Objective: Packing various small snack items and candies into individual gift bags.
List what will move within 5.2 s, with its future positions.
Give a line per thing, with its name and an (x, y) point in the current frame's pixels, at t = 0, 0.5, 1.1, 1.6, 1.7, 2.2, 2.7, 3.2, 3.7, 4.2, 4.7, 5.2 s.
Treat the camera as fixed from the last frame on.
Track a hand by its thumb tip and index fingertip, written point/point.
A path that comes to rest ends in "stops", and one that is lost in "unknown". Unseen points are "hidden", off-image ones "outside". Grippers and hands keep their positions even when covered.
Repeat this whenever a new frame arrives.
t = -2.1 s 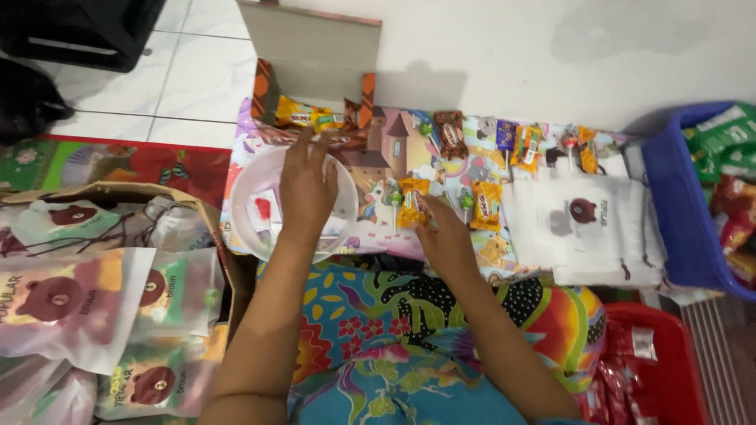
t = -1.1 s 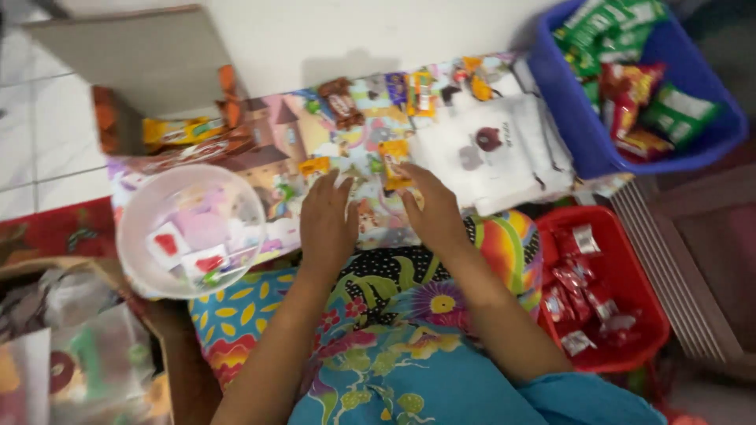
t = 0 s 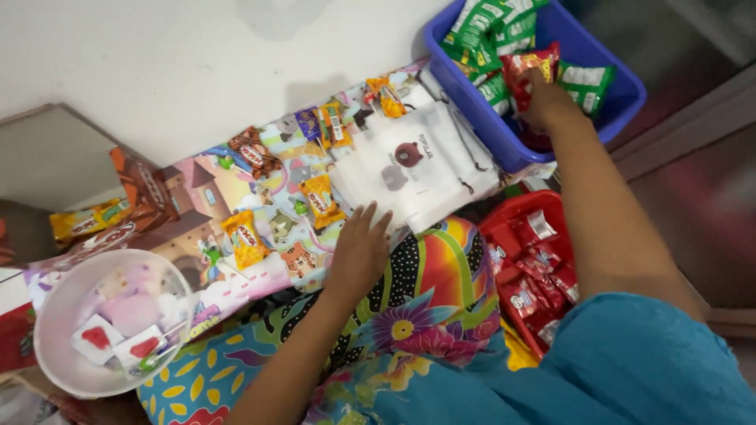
red Garuda Rosta packet: (516, 85) (409, 86) stops
green Garuda Rosta packet: (494, 92) (494, 92) (494, 92) (492, 90) (495, 84) (402, 90) (314, 112) (327, 129) stops
red Garuda Rosta packet: (537, 139) (537, 139) (537, 139) (537, 139) (537, 139) (537, 139) (537, 139) (539, 135) (538, 107) (346, 182) (251, 155) (255, 154)
green Garuda Rosta packet: (586, 87) (586, 87) (586, 87) (586, 87) (586, 87) (586, 87) (586, 87) (586, 87) (586, 87) (586, 87) (586, 87) (578, 110)
left hand: (386, 239)/(389, 212) (385, 242)/(382, 208) (387, 246)/(380, 209) (392, 239)/(385, 201) (389, 238)/(384, 200) (371, 235)/(365, 205) (333, 244)/(325, 216) (385, 208)/(383, 178) (411, 193)/(407, 161) (365, 204)/(326, 173) (261, 181)/(233, 174) (279, 166)/(199, 144)
right hand: (520, 118)/(525, 78) (402, 109)/(419, 66) (435, 68)/(442, 37) (484, 105)/(513, 82) (491, 106)/(516, 78) (405, 97)/(435, 44) (299, 142)/(315, 112) (536, 129)/(538, 109) (539, 125)/(542, 95) (349, 179)/(353, 162) (373, 192)/(370, 156) (577, 115)/(599, 90)

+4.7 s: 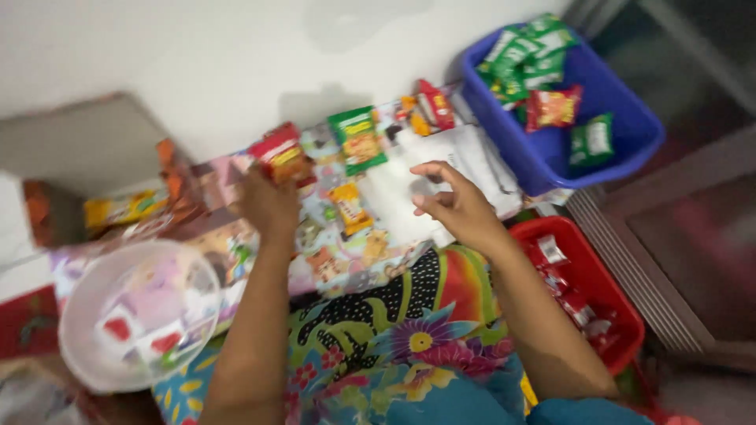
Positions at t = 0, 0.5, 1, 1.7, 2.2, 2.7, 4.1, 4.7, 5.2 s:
green Garuda Rosta packet: (592, 141) (596, 140) (566, 111) (377, 232) (354, 209) (360, 214) stops
red Garuda Rosta packet: (553, 109) (553, 109) (553, 109) (553, 109) (553, 109) (553, 109) (472, 141) (251, 244) (262, 247)
left hand: (289, 183)/(263, 174) (313, 169)/(244, 141) (429, 180)/(421, 156) (382, 243)/(364, 238) (359, 244)/(324, 206) (417, 221)/(388, 177) (381, 258)/(363, 225) (229, 261)/(209, 240) (284, 276)/(226, 249)
right hand: (415, 200)/(414, 166) (596, 145)/(617, 124) (571, 136)/(609, 84) (379, 273)/(385, 236) (363, 232)/(362, 213) (431, 222)/(438, 195) (463, 163)/(478, 128) (265, 282)/(239, 247) (277, 284)/(258, 252)

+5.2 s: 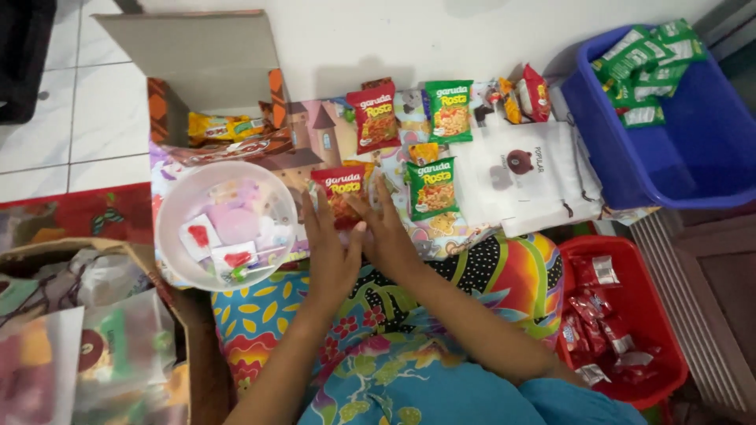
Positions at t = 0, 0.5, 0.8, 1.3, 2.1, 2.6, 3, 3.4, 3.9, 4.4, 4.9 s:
red Hello Panda packet: hidden hidden hidden hidden hidden (609, 320) (696, 294) (568, 238) (535, 115) (525, 120) (525, 120)
left hand: (363, 223)/(318, 185) (372, 226)/(336, 190) (370, 242)/(349, 222) (365, 233)/(350, 213) (639, 294)/(658, 269) (624, 303)/(647, 285) (653, 292)/(650, 246) (555, 243)/(561, 213) (472, 233)/(479, 212) (514, 234)/(522, 218) (603, 279)/(635, 264)
right hand: (350, 231)/(345, 195) (348, 230)/(350, 191) (368, 234)/(362, 210) (385, 230)/(374, 206) (625, 325)/(637, 324) (595, 333)/(598, 331) (692, 311)/(737, 306) (570, 252)/(590, 236) (538, 130)/(556, 124) (567, 176)/(593, 153) (609, 335)/(613, 322)

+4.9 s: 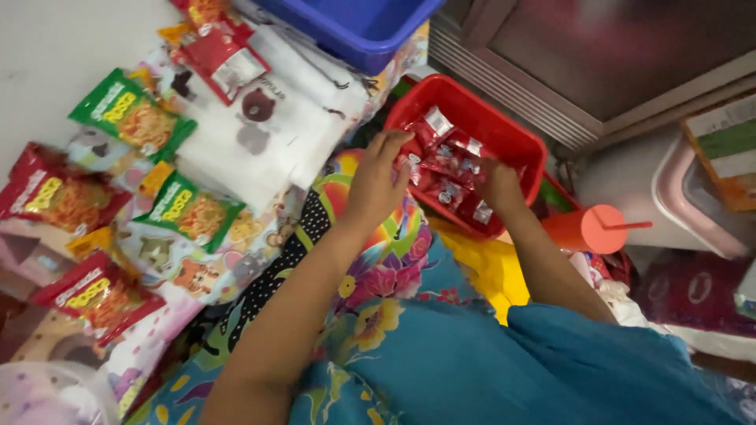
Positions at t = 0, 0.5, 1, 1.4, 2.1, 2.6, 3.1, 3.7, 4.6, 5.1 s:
red Hello Panda packet: hidden (446, 160) (399, 147) (230, 139) (142, 122) stops
red Hello Panda packet: hidden hidden hidden hidden hidden hidden hidden (445, 155) (89, 204) (43, 221)
left hand: (405, 166)/(413, 136) (415, 161)/(421, 134) (396, 150)/(368, 119) (246, 247)/(212, 229) (232, 258)/(206, 236) (413, 174)/(415, 144) (427, 157)/(426, 130) (421, 156)/(423, 135) (195, 294)/(130, 292) (158, 318)/(101, 315)
right hand: (475, 178)/(472, 164) (446, 172)/(445, 151) (406, 180)/(402, 158) (256, 152)/(254, 148) (205, 137)/(191, 135) (467, 155)/(470, 139) (461, 151)/(467, 157) (444, 153)/(445, 139) (133, 210)/(103, 167) (87, 223)/(21, 184)

